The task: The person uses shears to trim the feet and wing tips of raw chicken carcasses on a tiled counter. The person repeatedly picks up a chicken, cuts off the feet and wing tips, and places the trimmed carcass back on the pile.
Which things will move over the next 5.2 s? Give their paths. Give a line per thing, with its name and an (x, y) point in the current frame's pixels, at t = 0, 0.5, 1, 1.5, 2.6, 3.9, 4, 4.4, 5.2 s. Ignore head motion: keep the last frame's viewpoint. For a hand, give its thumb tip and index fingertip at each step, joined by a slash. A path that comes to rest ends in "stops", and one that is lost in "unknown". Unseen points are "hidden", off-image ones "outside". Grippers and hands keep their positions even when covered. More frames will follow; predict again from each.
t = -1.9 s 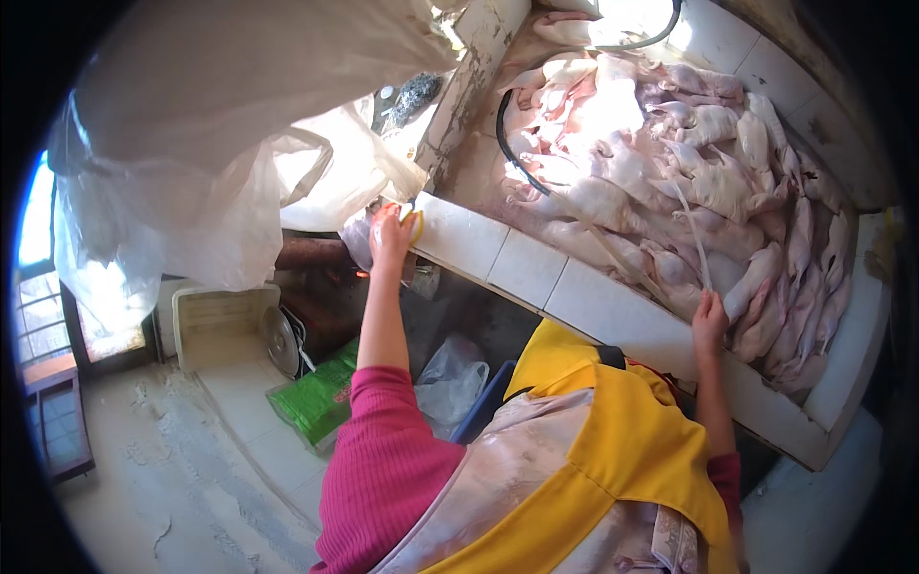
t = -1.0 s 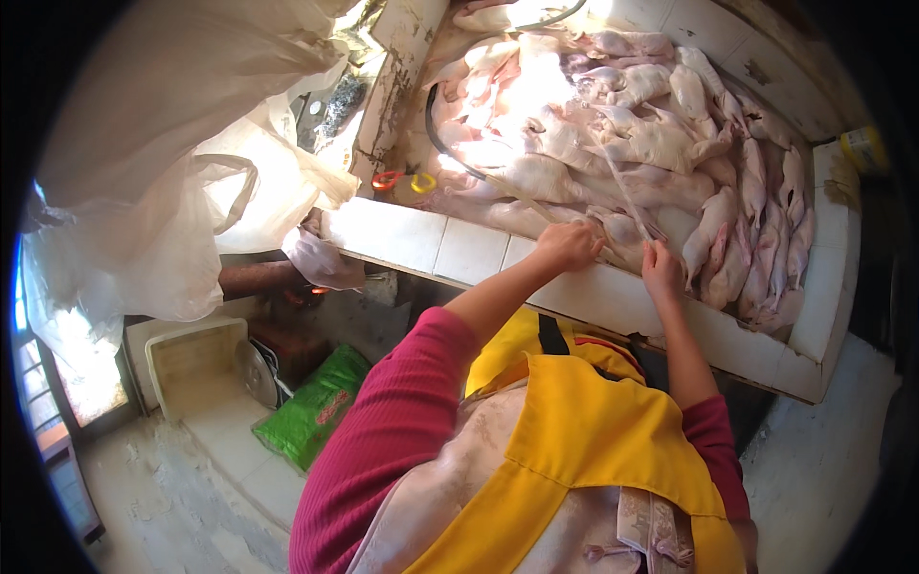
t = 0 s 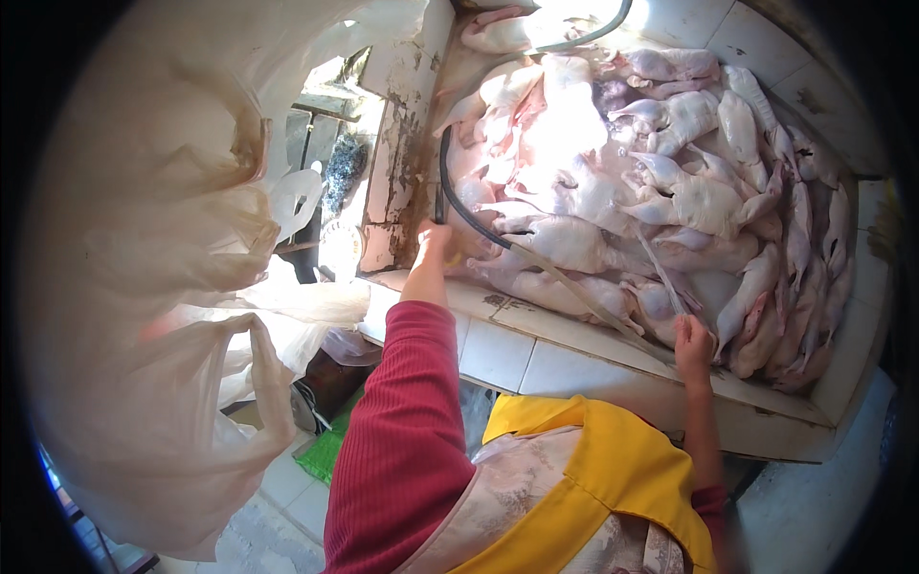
red and yellow handled shears: (438, 230) (436, 259) (392, 312) (389, 327) stops
water hose: (514, 248) (524, 239) (532, 251) (530, 246) (533, 240) (533, 235) (529, 236) (528, 237) (476, 185)
plump pale poultry carcass: (699, 204) (699, 204) (699, 204) (699, 204) (658, 258) (642, 252) (641, 251) (638, 244) (644, 231)
left hand: (446, 229)/(433, 223) (443, 253)/(432, 238) (396, 315)/(384, 309) (657, 243)/(659, 232) (639, 292)/(665, 264) (664, 210)/(652, 199) (664, 200)/(651, 196) (672, 242)/(669, 219) (613, 52)/(613, 52)
right hand: (679, 316)/(683, 328) (684, 320)/(686, 329) (677, 333)/(682, 338) (669, 345)/(676, 348) (680, 339)/(683, 349) (679, 343)/(683, 348) (679, 341)/(683, 345) (679, 343)/(683, 347) (675, 356)/(680, 355)

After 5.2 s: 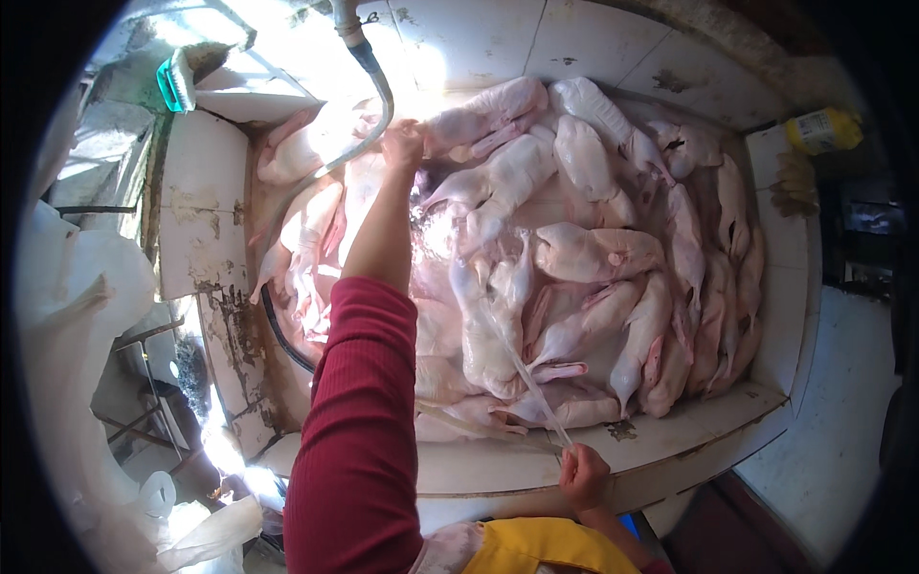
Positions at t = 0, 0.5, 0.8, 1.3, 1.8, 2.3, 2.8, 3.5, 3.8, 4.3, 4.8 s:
water hose: (304, 363) (392, 397) (318, 365) (345, 379) (327, 372) (347, 382) (399, 395) (378, 388) (357, 355) (391, 370) (348, 379)
left hand: (414, 127)/(415, 124) (460, 162)/(464, 149) (480, 160)/(476, 160) (477, 152)/(472, 140) (477, 162)/(458, 129) (468, 130)/(449, 110) (410, 230)/(387, 198) (367, 270)/(333, 244) (341, 232)/(307, 222) (430, 320)/(406, 280) (440, 366)/(422, 340)
right hand: (566, 452)/(571, 449) (567, 453)/(571, 450) (565, 455)/(571, 449) (563, 460)/(567, 456) (565, 461)/(568, 457) (566, 463)/(569, 457) (571, 457)/(573, 455) (569, 453)/(572, 453) (571, 454)/(573, 452) (565, 454)/(569, 452) (546, 437)/(552, 438)

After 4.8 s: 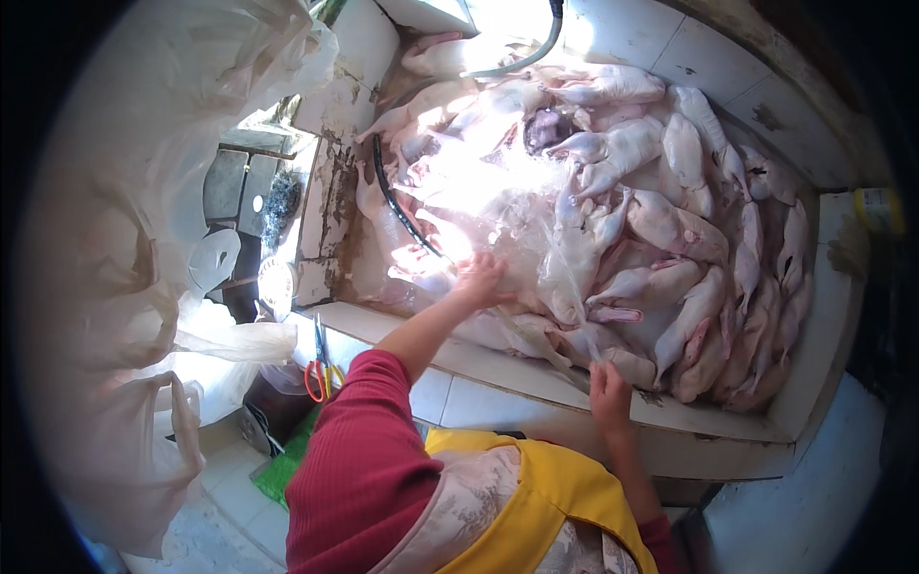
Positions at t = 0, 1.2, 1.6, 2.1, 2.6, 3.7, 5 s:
water hose: (435, 254) (480, 292) (533, 284) (546, 282) (544, 277) (541, 272) (517, 264)
long pale poultry carcass: (689, 316) (684, 302) (687, 270) (686, 242) (694, 244) (717, 249) (678, 217)
left hand: (510, 285)/(501, 258) (615, 375)/(611, 364) (613, 391)/(614, 381) (617, 388)/(615, 378) (616, 390)/(614, 380) (620, 390)/(620, 381) (621, 394)/(622, 385)
right hand: (594, 367)/(597, 373) (679, 334)/(693, 309) (660, 324)/(688, 284) (661, 354)/(662, 316) (648, 321)/(647, 288) (670, 262)/(672, 248) (675, 225)/(677, 198)

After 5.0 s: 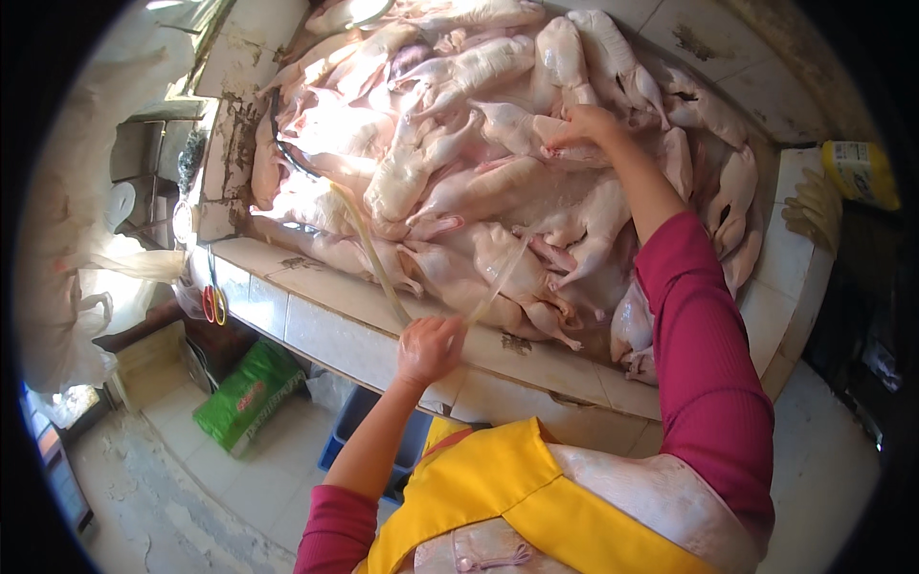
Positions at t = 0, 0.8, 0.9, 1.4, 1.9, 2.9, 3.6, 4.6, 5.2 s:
water hose: (335, 187) (334, 184) (332, 184) (336, 177) (333, 181) (331, 181) (339, 220) (343, 219) (341, 213)
stout white poultry carcass: (561, 57) (561, 57) (561, 57) (561, 57) (566, 65) (365, 144) (339, 165) stops
long pale poultry carcass: (531, 132) (550, 157) (549, 156) (551, 155) (551, 155) (551, 155) hidden (559, 182) (451, 158)
plucked poultry carcass: hidden hidden hidden hidden hidden hidden (482, 119) (387, 120) (387, 120)
right hand: (553, 150)/(567, 125) (551, 161)/(548, 146) (550, 161)/(547, 145) (548, 102)/(574, 91) (590, 113)/(583, 112) (396, 160)/(386, 141) (466, 94)/(479, 87) (554, 156)/(559, 150) (461, 143)/(452, 129)

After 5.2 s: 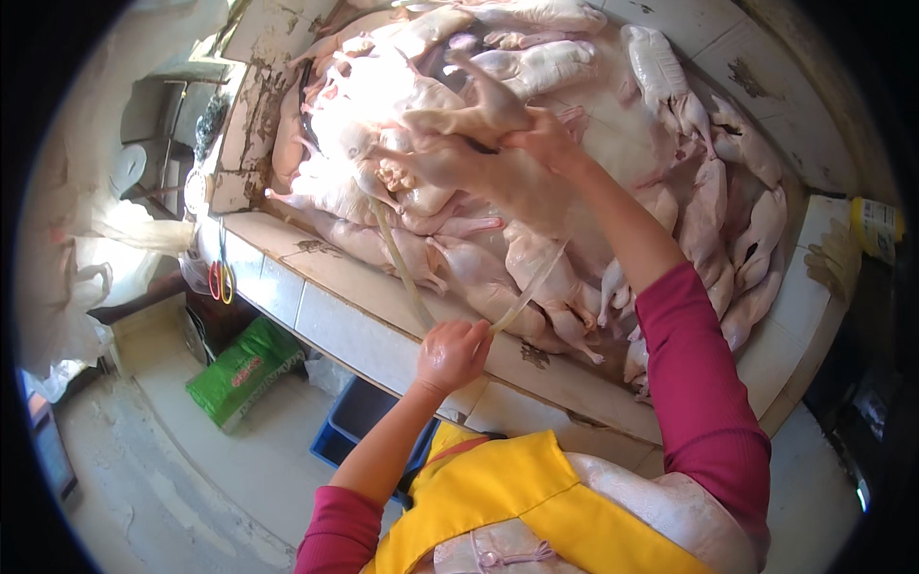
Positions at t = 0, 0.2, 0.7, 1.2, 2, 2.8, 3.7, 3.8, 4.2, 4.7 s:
water hose: (373, 201) (373, 204) (387, 196) (408, 195) (450, 220) (455, 250) (389, 211) (392, 212) (420, 229) (426, 236)
long pale poultry carcass: (503, 161) (491, 173) (564, 155) stops
small pink poultry carcass: (651, 354) (651, 354) (651, 354) (651, 354) (651, 354) (651, 354) (651, 354) (651, 354) (688, 376) (693, 357)
left hand: (486, 338)/(487, 328) (485, 338)/(485, 328) (484, 339)/(485, 328) (477, 339)/(480, 327) (465, 334)/(468, 322) (464, 328)/(467, 318) (481, 332)/(481, 322) stops
right hand: (508, 144)/(500, 128) (491, 146)/(478, 133) (612, 121)/(616, 107) (673, 138)/(682, 125) (667, 219)/(705, 211) (672, 267)/(699, 246) (631, 180)/(634, 158) (610, 133)/(629, 98) (676, 372)/(679, 345) (688, 324)/(700, 314)

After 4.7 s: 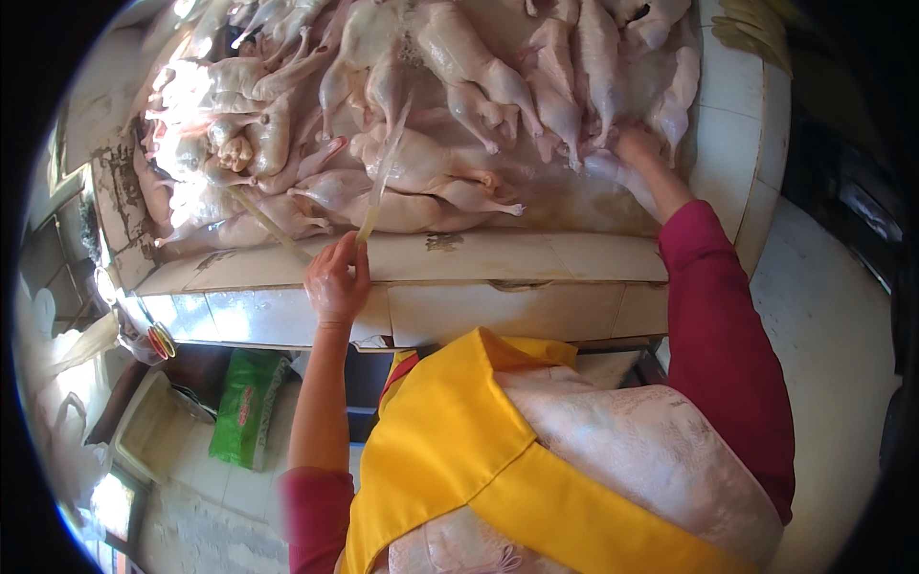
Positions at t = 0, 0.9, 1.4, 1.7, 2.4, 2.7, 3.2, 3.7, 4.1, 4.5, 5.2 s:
red and yellow handled shears: (158, 334) (158, 334) (158, 334) (158, 334) (153, 338) (183, 319) (247, 219) (355, 250) (360, 212) (346, 186) (380, 175)
water hose: (237, 194) (226, 189) (228, 200) (236, 203) (180, 191) (158, 187) stops
plucked poultry carcass: (237, 82) (237, 82) (237, 82) (237, 82) (237, 82) (237, 82) (237, 82) (254, 82) (343, 155) (344, 134) (355, 121)
plucked poultry carcass: (414, 164) (414, 164) (411, 144) (385, 166) (386, 158) stops
left hand: (360, 246)/(356, 236) (363, 245)/(358, 235) (369, 241)/(365, 240) (377, 204)/(375, 205) (165, 297)/(153, 294) (169, 293)/(166, 291) (249, 119)/(270, 119) (223, 111)/(225, 95) (343, 184)/(344, 173) (334, 186)/(331, 167) (323, 189)/(330, 173)
right hand: (612, 143)/(621, 129) (492, 138)/(470, 116) (483, 125)/(486, 120) (423, 131)/(419, 132) (411, 203)/(432, 202) (281, 226)/(291, 212) (259, 224)/(260, 214) (351, 253)/(356, 239) (361, 218)/(370, 212) (347, 189)/(379, 175) (374, 181)/(397, 170)

